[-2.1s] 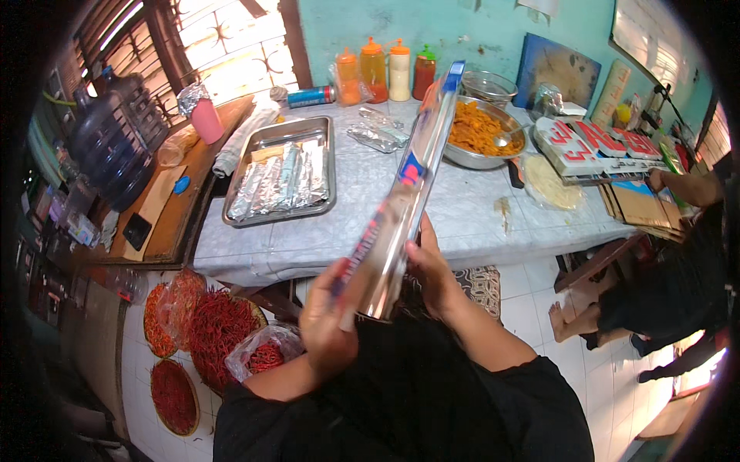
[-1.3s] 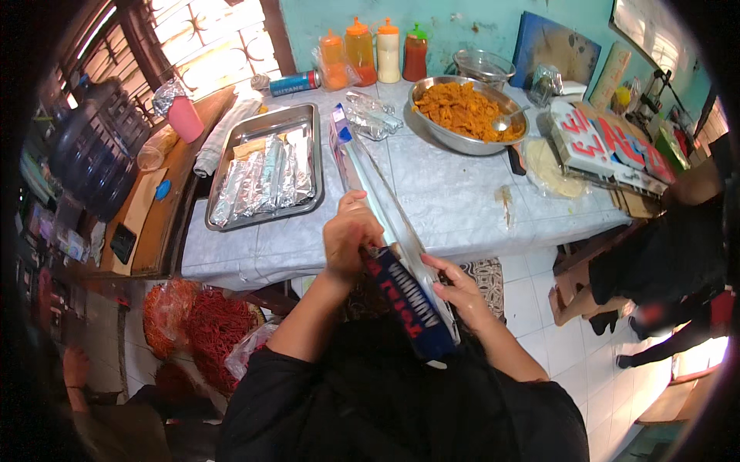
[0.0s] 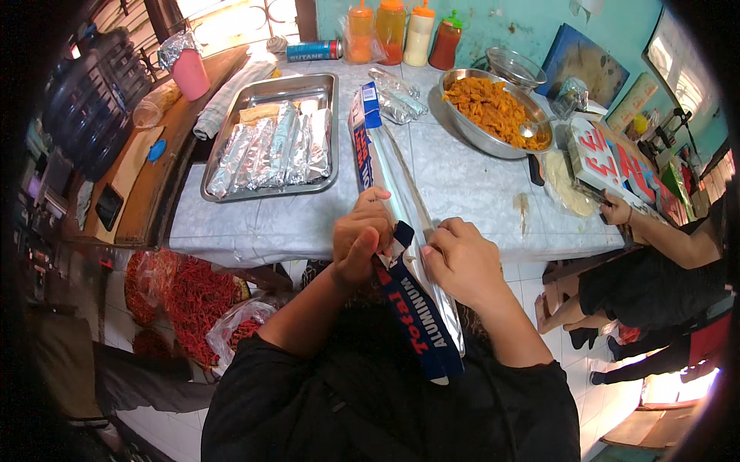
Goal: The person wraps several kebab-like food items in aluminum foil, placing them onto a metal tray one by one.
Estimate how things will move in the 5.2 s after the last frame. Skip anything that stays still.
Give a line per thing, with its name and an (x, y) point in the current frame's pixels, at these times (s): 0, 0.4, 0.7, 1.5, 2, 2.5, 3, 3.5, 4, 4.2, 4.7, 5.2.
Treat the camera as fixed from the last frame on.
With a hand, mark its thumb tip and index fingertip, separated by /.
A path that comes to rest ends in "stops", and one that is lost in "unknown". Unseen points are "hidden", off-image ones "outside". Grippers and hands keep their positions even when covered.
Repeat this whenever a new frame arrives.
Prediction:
blue and orange aluminum foil box: (395, 243) (390, 232) (386, 232) (392, 231) (395, 234) (387, 239) (389, 236) (384, 228) (379, 222) (358, 224) (367, 199) (337, 214)
aluminum foil sheet: hidden hidden hidden (457, 228) (483, 225) (491, 226) (488, 240) (474, 209) (461, 222) (451, 234) (433, 177) (427, 162)
left hand: (368, 228)/(374, 252) (354, 219)/(372, 246) (347, 213)/(372, 240) (379, 195)/(387, 225) (388, 198)/(392, 228) (384, 201)/(377, 226) (429, 215)/(419, 198) (416, 112)/(431, 99) (375, 107)/(356, 101) (377, 101)/(365, 98) outside outside
right hand: (432, 256)/(434, 243) (421, 242)/(428, 229) (417, 228)/(420, 220) (456, 176)/(453, 179) (512, 144)/(505, 147) (558, 142)/(550, 146) (549, 200)/(552, 209) (543, 173)/(542, 180) (510, 225)/(508, 230) (500, 221)/(498, 220) (476, 161)/(464, 146) (470, 98)/(471, 106)

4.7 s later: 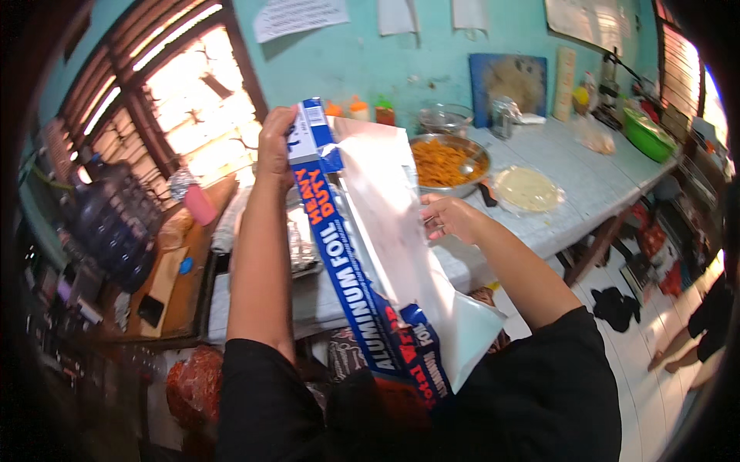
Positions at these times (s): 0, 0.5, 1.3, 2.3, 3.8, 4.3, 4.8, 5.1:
blue and orange aluminum foil box: (347, 266) (318, 273) (335, 280) (364, 289) (176, 293) (189, 278) stops
aluminum foil sheet: (399, 237) (389, 227) (401, 254) (449, 276) (400, 276) (401, 279) (399, 295) (398, 295)
left hand: (290, 107)/(300, 112) (240, 102)/(249, 111) (256, 120)/(266, 125) (319, 214)/(332, 217) (156, 285)/(174, 280) (225, 272)/(216, 246) (366, 332)/(379, 315) (371, 335)/(379, 314)
right hand: (424, 211)/(415, 203) (400, 166)/(406, 171) (456, 241)/(434, 250) (485, 284)/(486, 290) (469, 317)/(460, 304) (468, 336)/(452, 301) (488, 355)/(467, 340) (492, 292)/(479, 265)

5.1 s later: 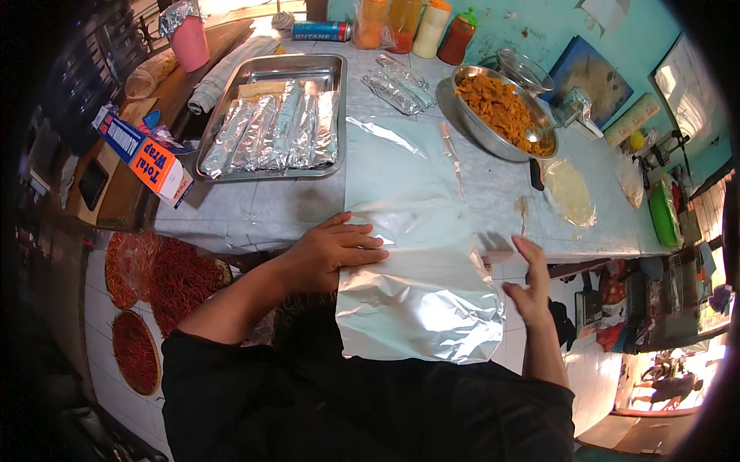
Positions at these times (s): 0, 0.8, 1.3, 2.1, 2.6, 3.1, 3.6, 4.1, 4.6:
aluminum foil sheet: (414, 243) (395, 160) (403, 167) (424, 177) (508, 188) (473, 248) (459, 230) (451, 237) (400, 199)
left hand: (364, 280)/(382, 258) (361, 196)/(332, 153) (361, 199)/(358, 158) (372, 205)/(355, 159) (482, 245)/(525, 224) (475, 238)/(486, 219) (448, 208)/(479, 195) (459, 209)/(479, 190) (464, 204)/(478, 182)
right hand: (509, 283)/(509, 248) (443, 187)/(446, 187) (454, 197)/(456, 193) (440, 255)/(464, 222) (536, 255)/(529, 222) (538, 261)/(533, 249) (550, 266)/(542, 254) (547, 271)/(543, 275) (550, 291)/(541, 280)

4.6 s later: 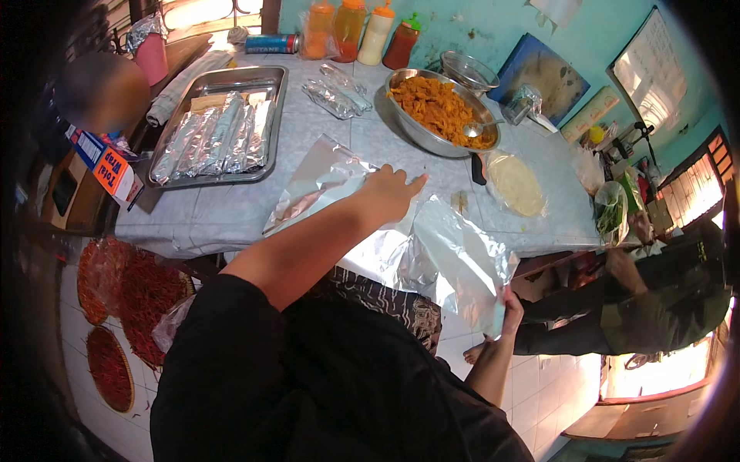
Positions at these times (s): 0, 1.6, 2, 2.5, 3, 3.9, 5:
aluminum foil sheet: (338, 202) (356, 202) (355, 184) (360, 187) (356, 185) (346, 207) (355, 188)
aluminum foil sheet: (462, 263) (518, 177) stops
rolled kebab wrap: (209, 100) (209, 100) (209, 100) (223, 107) (308, 100) (350, 199) hidden
left hand: (401, 203)/(416, 182) (348, 234)/(358, 220) (360, 251)/(378, 239) (374, 259)/(380, 254) (348, 243)/(349, 224) (337, 256)/(355, 238) (339, 179)/(344, 162)
right hand: (502, 286)/(492, 277) (338, 97)/(341, 93) (241, 96)/(239, 89) (237, 118)/(240, 111) (342, 122)/(340, 117) (389, 212)/(371, 191) (390, 208)/(384, 199)

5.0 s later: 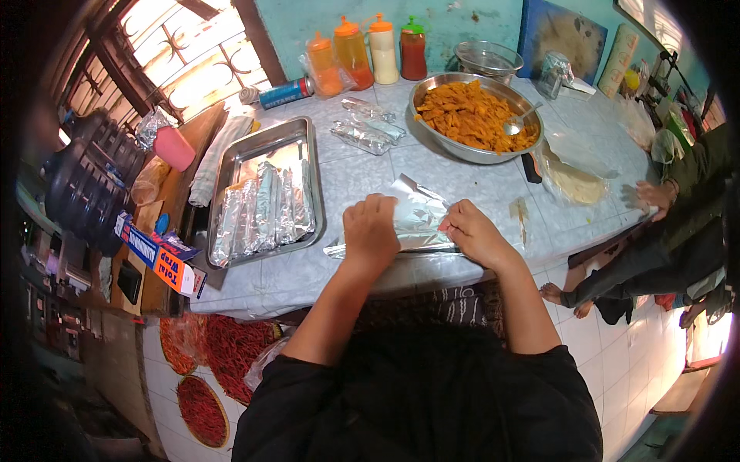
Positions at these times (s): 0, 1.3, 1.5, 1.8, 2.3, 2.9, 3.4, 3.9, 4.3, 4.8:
aluminum foil sheet: (410, 222) (405, 227) (404, 226) (393, 230) (362, 263) (370, 257) (365, 254) (368, 247) (358, 249) (369, 249)
left hand: (393, 216)/(393, 199) (457, 269)/(445, 236) (454, 270)/(441, 219) (444, 272)/(436, 217) (337, 295)/(345, 290) (357, 307)/(343, 296) (356, 301)/(351, 281) (360, 272)/(348, 253) (358, 271)/(349, 250) (361, 258)/(352, 240)
right hand: (450, 233)/(443, 226) (460, 242)/(456, 226) (467, 243)/(473, 231) (444, 256)/(445, 238) (402, 281)/(404, 265) (396, 285)/(399, 268) (388, 265)/(401, 262) (386, 223)/(394, 225) (358, 256)/(373, 250) (364, 243)/(376, 239)

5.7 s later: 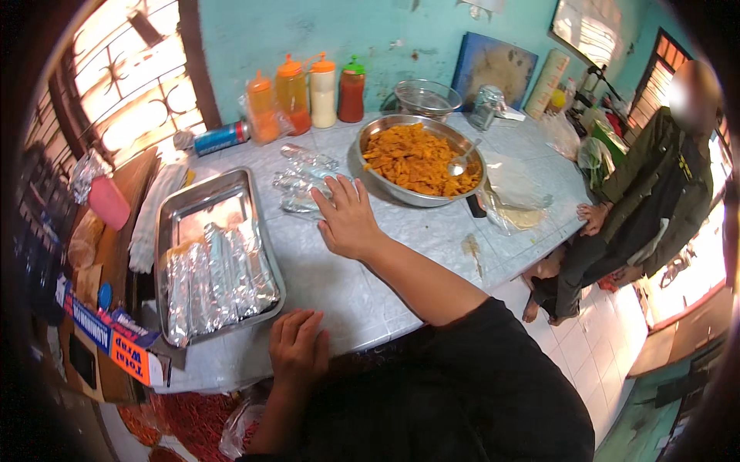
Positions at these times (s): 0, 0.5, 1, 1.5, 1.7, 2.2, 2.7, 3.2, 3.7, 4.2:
aluminum foil sheet: (517, 191) (504, 183) (517, 180) (350, 288) (358, 277) (349, 277) (349, 274) (348, 271) (353, 285) (351, 292)
rolled kebab wrap: (185, 247) (185, 247) (185, 247) (185, 247) (185, 247) (195, 248) (194, 199) (349, 281) (364, 296) (364, 300)
left hand: (321, 333)/(317, 317) (311, 334)/(310, 325) (311, 333)/(311, 323) (360, 341)/(352, 312) (366, 340)/(353, 309) (362, 336)/(364, 313) (362, 339)/(358, 314) (368, 358)/(371, 330) (387, 345)/(394, 323) (372, 351)/(381, 336)
right hand: (325, 221)/(318, 192) (506, 211)/(509, 195) (520, 203)/(523, 193) (409, 331)/(381, 312) (283, 232)/(264, 225) (208, 245)/(212, 242) (209, 198)/(211, 200) (379, 291)/(361, 263) (409, 282)/(386, 259) (402, 285)/(385, 274)

